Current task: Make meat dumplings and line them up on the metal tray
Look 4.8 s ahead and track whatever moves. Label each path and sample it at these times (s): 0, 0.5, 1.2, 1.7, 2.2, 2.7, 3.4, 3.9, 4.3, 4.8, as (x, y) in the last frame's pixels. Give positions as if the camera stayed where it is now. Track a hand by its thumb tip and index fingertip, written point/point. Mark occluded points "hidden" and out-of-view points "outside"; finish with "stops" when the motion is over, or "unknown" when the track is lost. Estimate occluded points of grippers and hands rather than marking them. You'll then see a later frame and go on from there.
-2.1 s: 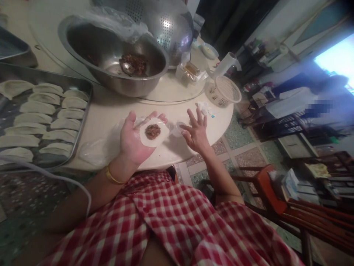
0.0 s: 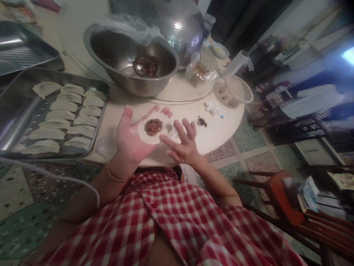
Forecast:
dumpling wrapper with meat filling: (154, 128) (154, 127) (154, 127) (153, 127) (151, 127) (153, 128) (155, 130) (156, 129) (158, 134) (156, 129)
left hand: (129, 106)/(156, 106) (132, 106)/(159, 107) (133, 103)/(159, 106) (133, 103)/(157, 105) (131, 105)/(157, 106) (131, 103)/(156, 105) (133, 103)/(159, 105) (137, 102)/(162, 106) (145, 108)/(166, 112) (133, 104)/(159, 105)
right hand: (164, 154)/(161, 138) (159, 153)/(152, 145) (167, 142)/(161, 136) (175, 145)/(166, 140) (166, 149)/(157, 140) (176, 138)/(169, 128) (181, 137)/(171, 131) (174, 138)/(168, 132) (165, 145)/(161, 142) (165, 142)/(162, 139)

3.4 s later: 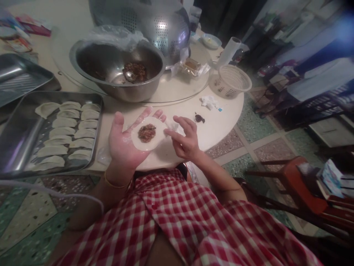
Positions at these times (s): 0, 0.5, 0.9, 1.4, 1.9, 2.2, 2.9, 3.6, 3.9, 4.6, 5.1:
dumpling wrapper with meat filling: (148, 134) (149, 133) (152, 137) (149, 133) (145, 135) (147, 136) (148, 137) (140, 130) (145, 133) stops
left hand: (121, 111)/(149, 109) (125, 110)/(152, 109) (134, 114)/(158, 114) (121, 112)/(149, 109) (123, 118)/(144, 113) (124, 121)/(145, 116) (130, 125)/(146, 121) (109, 123)/(142, 114) (114, 122)/(148, 115) (107, 119)/(145, 114) (109, 122)/(143, 115)
right hand: (176, 137)/(164, 132) (170, 139)/(163, 134) (163, 146)/(158, 144) (161, 144)/(157, 142) (160, 126)/(159, 120) (155, 123)/(155, 120) (146, 122)/(146, 115) (157, 139)/(151, 136) (157, 145)/(149, 147) (157, 134)/(154, 131) (153, 147)/(152, 149)

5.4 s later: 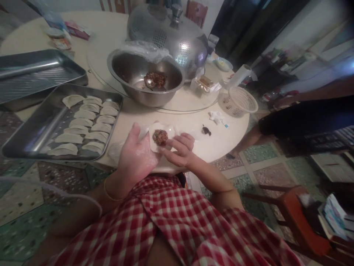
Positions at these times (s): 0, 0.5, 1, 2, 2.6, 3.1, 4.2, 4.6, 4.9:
dumpling wrapper with meat filling: (161, 137) (160, 137) (158, 140) (160, 141) (160, 139) (156, 138) (158, 144) stops
left hand: (138, 122)/(164, 120) (150, 129)/(163, 125) (153, 133)/(160, 123) (157, 136)/(162, 138) (155, 134)/(157, 136) (153, 134)/(155, 130) (153, 144)/(155, 143) (152, 148)/(155, 146) (154, 148)/(154, 144)
right hand: (160, 151)/(156, 152) (156, 155)/(153, 156) (158, 153)/(155, 153) (162, 144)/(165, 138) (156, 141)/(159, 125) (160, 138)/(155, 135) (167, 143)/(163, 143) stops

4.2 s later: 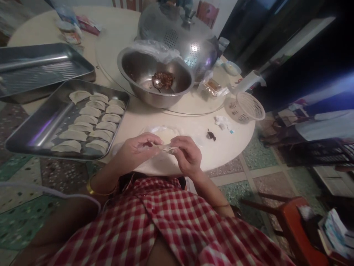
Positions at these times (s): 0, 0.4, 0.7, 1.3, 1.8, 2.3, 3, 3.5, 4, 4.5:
dumpling wrapper with meat filling: (164, 149) (163, 151) (163, 151) (166, 148) (164, 152) (162, 156) (161, 152) stops
left hand: (159, 149)/(160, 146) (158, 152)/(161, 150) (160, 152)/(160, 148) (161, 152)/(161, 154) (156, 150)/(158, 148) (154, 152)/(158, 152) (159, 150)/(159, 151) (154, 147)/(157, 145) (158, 147)/(158, 151) (156, 148)/(156, 151)
right hand: (173, 149)/(169, 148) (172, 151)/(168, 149) (171, 150)/(167, 148) (173, 147)/(170, 145) (173, 151)/(169, 150) (169, 157)/(165, 154) (169, 150)/(165, 149) (168, 150)/(164, 151) (165, 152)/(162, 152) (166, 148)/(162, 149)

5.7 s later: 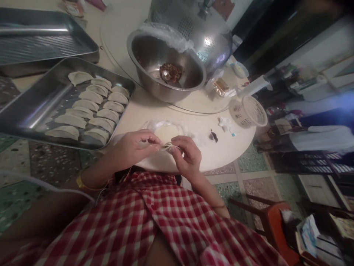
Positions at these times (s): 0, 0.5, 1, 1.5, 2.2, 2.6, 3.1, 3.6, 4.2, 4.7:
dumpling wrapper with meat filling: (164, 147) (162, 147) (163, 147) (163, 146) (162, 145) (163, 145) (162, 143) (176, 136) (176, 141) (172, 140)
left hand: (159, 145)/(160, 145) (162, 144)/(160, 148) (164, 150)/(164, 147) (163, 146)/(164, 145) (163, 141)/(162, 144) (165, 142)/(165, 142) (159, 142)/(159, 143) (174, 136)/(174, 128) (174, 141)/(170, 139) (173, 139)/(167, 137)
right hand: (171, 147)/(169, 147) (167, 148)/(165, 146) (169, 147)/(167, 145) (168, 150)/(164, 148) (168, 145)/(165, 142) (169, 145)/(167, 142) (171, 142)/(169, 140) (186, 128)/(178, 119) (184, 134)/(184, 138) (183, 139)/(177, 140)

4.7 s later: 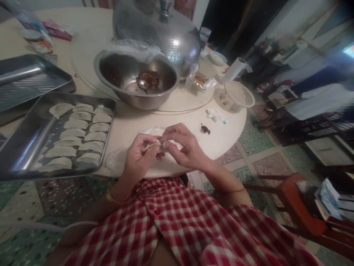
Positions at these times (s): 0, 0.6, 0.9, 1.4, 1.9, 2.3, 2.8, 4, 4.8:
dumpling wrapper with meat filling: (157, 146) (157, 147) (157, 149) (161, 150) (163, 150) (163, 151) (164, 149) (168, 149) (167, 149)
left hand: (158, 145)/(153, 144) (156, 148)/(152, 146) (160, 149)/(155, 145) (158, 152)/(157, 149) (163, 153)/(163, 151) (167, 153)/(166, 151) (166, 153)/(164, 150) (171, 153)/(169, 148) (174, 151)/(169, 145)
right hand: (165, 143)/(160, 145) (166, 148)/(161, 145) (164, 150)/(158, 148) (173, 151)/(169, 151) (175, 146)/(173, 148) (171, 144)/(172, 149) (175, 146)/(171, 146) (178, 145)/(176, 147) (177, 148)/(173, 152)

